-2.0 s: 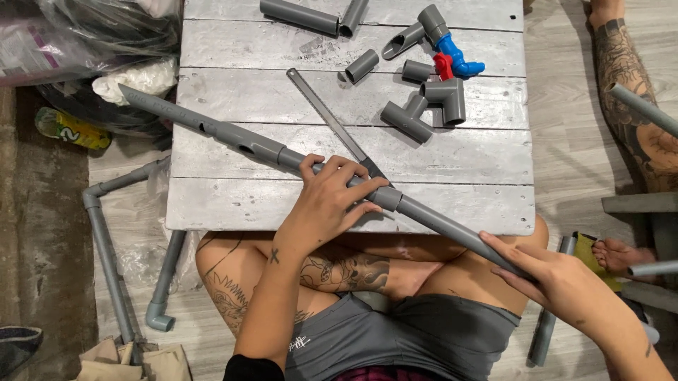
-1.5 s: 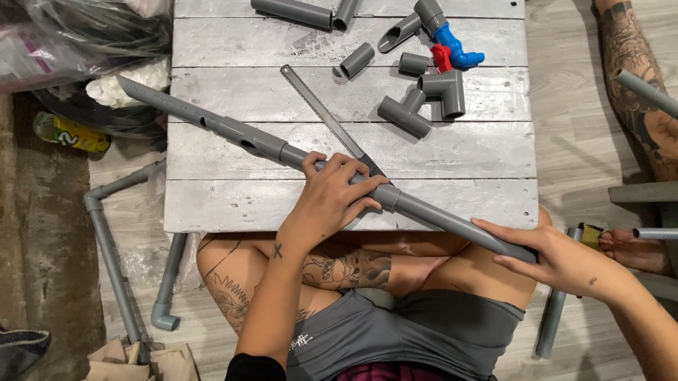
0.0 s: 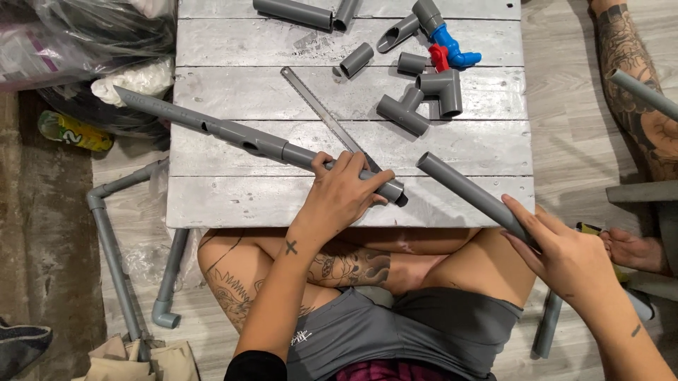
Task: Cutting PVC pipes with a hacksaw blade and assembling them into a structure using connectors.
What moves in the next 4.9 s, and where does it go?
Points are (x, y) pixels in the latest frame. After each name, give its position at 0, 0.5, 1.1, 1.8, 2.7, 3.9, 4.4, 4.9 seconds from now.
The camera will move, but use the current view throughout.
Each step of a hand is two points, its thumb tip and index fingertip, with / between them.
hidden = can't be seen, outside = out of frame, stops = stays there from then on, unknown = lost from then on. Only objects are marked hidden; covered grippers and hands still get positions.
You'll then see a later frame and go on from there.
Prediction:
long gray PVC pipe assembly with holes and slanted tip: (250, 140) (256, 130) (254, 124) stops
long plain gray PVC pipe: (528, 233) (523, 235) (412, 223) (378, 232) (394, 241) (425, 258) (388, 247) (348, 274)
short gray PVC coupling: (390, 189) (404, 179) (404, 218) (463, 236) (496, 237) (502, 271) (509, 234) (476, 234)
left hand: (382, 192)/(389, 171) (403, 194)/(401, 165) (397, 246)/(425, 201) (418, 237)/(445, 223) (448, 253)/(478, 213) (449, 264)/(462, 241) (417, 265)/(438, 221) (425, 278)/(447, 220)
right hand: (512, 235)/(508, 195) (503, 240)/(507, 197) (399, 251)/(415, 198) (452, 260)/(464, 213) (500, 254)/(503, 202) (468, 288)/(476, 244) (481, 241)/(506, 209) (463, 245)/(484, 217)

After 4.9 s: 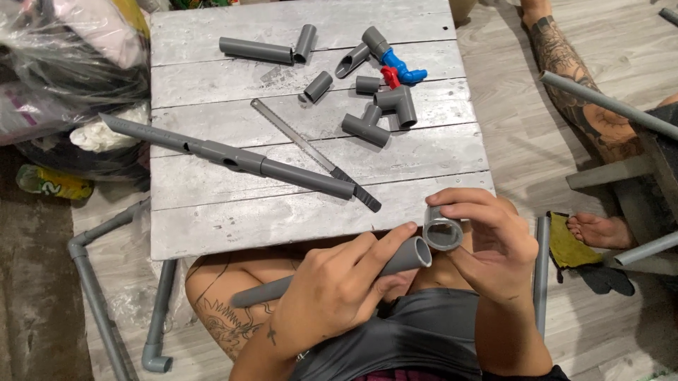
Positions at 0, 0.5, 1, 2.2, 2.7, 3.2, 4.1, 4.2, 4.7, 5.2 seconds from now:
long plain gray PVC pipe: (328, 278) (299, 278) (264, 287) (278, 273) (275, 278) (293, 270) (285, 294) (285, 293) (286, 289) (288, 264)
short gray PVC coupling: (443, 229) (419, 238) (401, 242) (402, 231) (399, 232) (398, 235) (396, 237) (396, 238) (396, 242) (391, 221)
left hand: (400, 274)/(410, 217) (377, 266)/(391, 214) (359, 265)/(372, 220) (353, 255)/(363, 216) (350, 260)/(359, 222) (360, 263)/(371, 222) (362, 263)/(374, 224) (362, 262)/(374, 223) (368, 269)/(375, 226) (337, 243)/(343, 209)
right hand: (434, 240)/(446, 211) (411, 250)/(409, 225) (401, 259)/(389, 230) (394, 242)/(392, 215) (393, 242)/(390, 216) (398, 254)/(388, 226) (400, 219)/(387, 231) (400, 219)/(388, 231) (401, 232)/(389, 231) (391, 219)/(378, 211)

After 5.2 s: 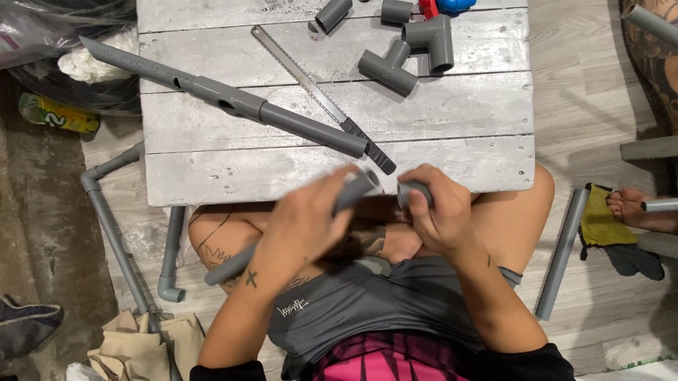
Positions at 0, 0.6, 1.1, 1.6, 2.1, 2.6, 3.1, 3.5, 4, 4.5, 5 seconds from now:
long gray PVC pipe assembly with holes and slanted tip: (229, 98) (229, 116) (229, 143) (230, 142) (242, 143) (235, 148) (232, 147) (235, 148) (227, 145) stops
long plain gray PVC pipe: (291, 230) (267, 190) (275, 185) (276, 185) (282, 187) (294, 201) (293, 213) (285, 225) (239, 188) (280, 72) (305, 75)
short gray PVC coupling: (413, 194) (391, 157) (397, 151) (402, 157) (426, 141) (426, 161) (425, 172) (428, 178) (433, 172) (411, 194) (378, 198)
left hand: (347, 210)/(358, 172) (331, 166)/(348, 138) (342, 169)/(357, 140) (344, 167)/(359, 147) (351, 163)/(363, 141) (361, 186)/(379, 154) (357, 197)/(379, 168) (353, 202)/(376, 176) (322, 170)/(341, 145) (336, 143)/(347, 120) (333, 194)/(322, 164)
right hand: (414, 193)/(399, 179) (376, 166)/(384, 141) (379, 159)/(391, 135) (381, 165)/(392, 144) (431, 143)/(425, 130) (433, 177)/(440, 176) (433, 188)/(437, 185) (436, 194)/(441, 194) (429, 186)/(446, 179) (405, 209)/(411, 183) (371, 209)/(378, 189)

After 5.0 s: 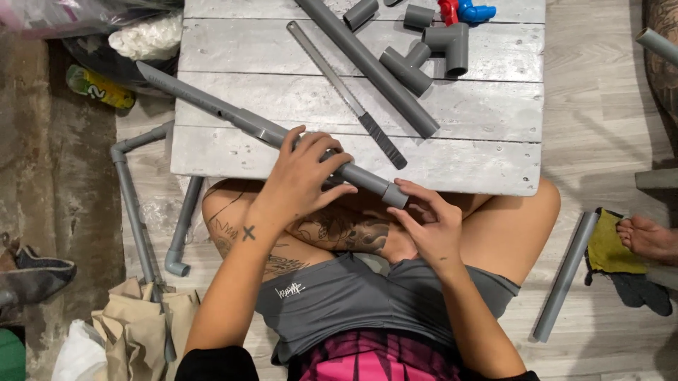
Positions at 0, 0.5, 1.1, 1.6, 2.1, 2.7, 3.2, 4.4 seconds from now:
long gray PVC pipe assembly with holes and slanted tip: (265, 130) (262, 158) (276, 171) (262, 203) (240, 282) (229, 300) (236, 269) (523, 218)
short gray PVC coupling: (396, 196) (397, 204) (406, 211) (400, 230) (418, 290) (410, 287) (426, 270) (356, 258)
left hand: (354, 188)/(348, 158) (367, 200)/(359, 177) (295, 176)/(233, 167) (215, 173)/(210, 162) (137, 264)/(178, 282) (142, 297)/(165, 320) (162, 262)/(189, 280) (249, 209)/(249, 207)
right hand: (389, 207)/(398, 187) (388, 214)/(397, 194) (401, 220)/(409, 200) (396, 239)/(402, 218) (440, 270)/(399, 251) (430, 257)/(393, 245) (439, 235)/(402, 231) (454, 199)/(460, 218)

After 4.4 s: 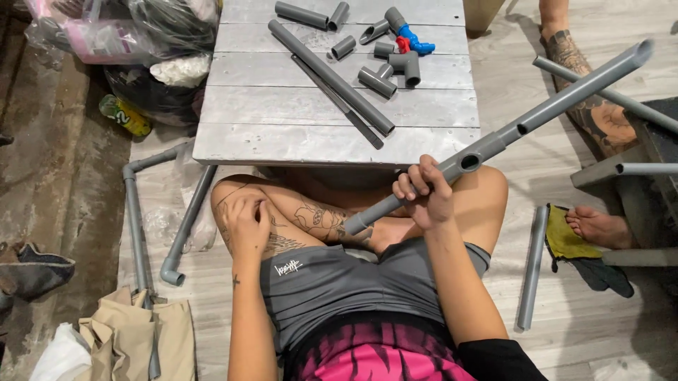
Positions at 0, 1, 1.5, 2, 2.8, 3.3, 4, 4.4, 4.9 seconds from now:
long gray PVC pipe assembly with holes and slanted tip: (471, 157) (341, 156) (401, 213) (505, 211) (486, 123) (471, 132) (426, 141) (414, 132) (470, 82)
short gray PVC coupling: (355, 224) (444, 151) (502, 102) (473, 100) hidden hidden (524, 212) (520, 161) (509, 159)
left hand: (266, 201)/(265, 201) (270, 218)/(258, 218) (222, 243)/(245, 237) (221, 270)/(242, 250) (210, 274)/(222, 263) (210, 248)/(215, 242) (203, 224)/(208, 212) (255, 217)/(239, 197) (306, 265)/(295, 229)
right hand: (426, 163)/(434, 182) (390, 210)/(399, 207) (417, 164)/(426, 168) (466, 133)/(464, 136) (478, 164)/(495, 136) (470, 169)/(485, 134) (451, 175)/(454, 144) (445, 157)/(445, 126) (477, 123)/(487, 93)

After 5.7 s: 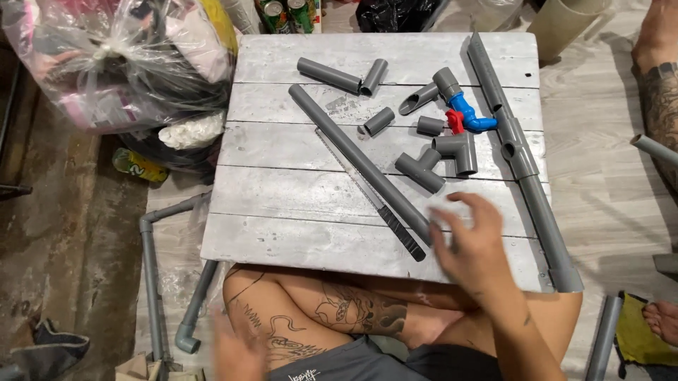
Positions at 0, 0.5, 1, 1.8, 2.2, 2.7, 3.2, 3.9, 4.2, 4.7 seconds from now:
hacksaw blade with black handle: (369, 194) (370, 194) (395, 234) (391, 230) (410, 235) (406, 240) (404, 229) (374, 208) (374, 205) (384, 222)
short gray PVC pipe piece with notched end: (377, 122) (377, 122) (378, 120) (317, 160) (330, 218) (359, 223) (361, 219) (365, 215) (370, 212) (372, 211)
left hand: (266, 332)/(234, 303) (307, 227)/(303, 213) (374, 127)/(376, 105) (322, 169)/(314, 151) (350, 233)/(345, 212) (370, 236)/(372, 216) (375, 237)/(370, 200) (382, 226)/(368, 218) (384, 221)/(373, 205) (383, 219)/(375, 201)
right hand: (433, 226)/(431, 211) (411, 241)/(412, 227) (454, 293)/(455, 268) (458, 286)/(455, 274) (476, 294)/(464, 272) (456, 291)/(455, 281) (444, 301)/(435, 275) (418, 271)/(403, 235) (409, 278)/(403, 234) (418, 300)/(417, 248)

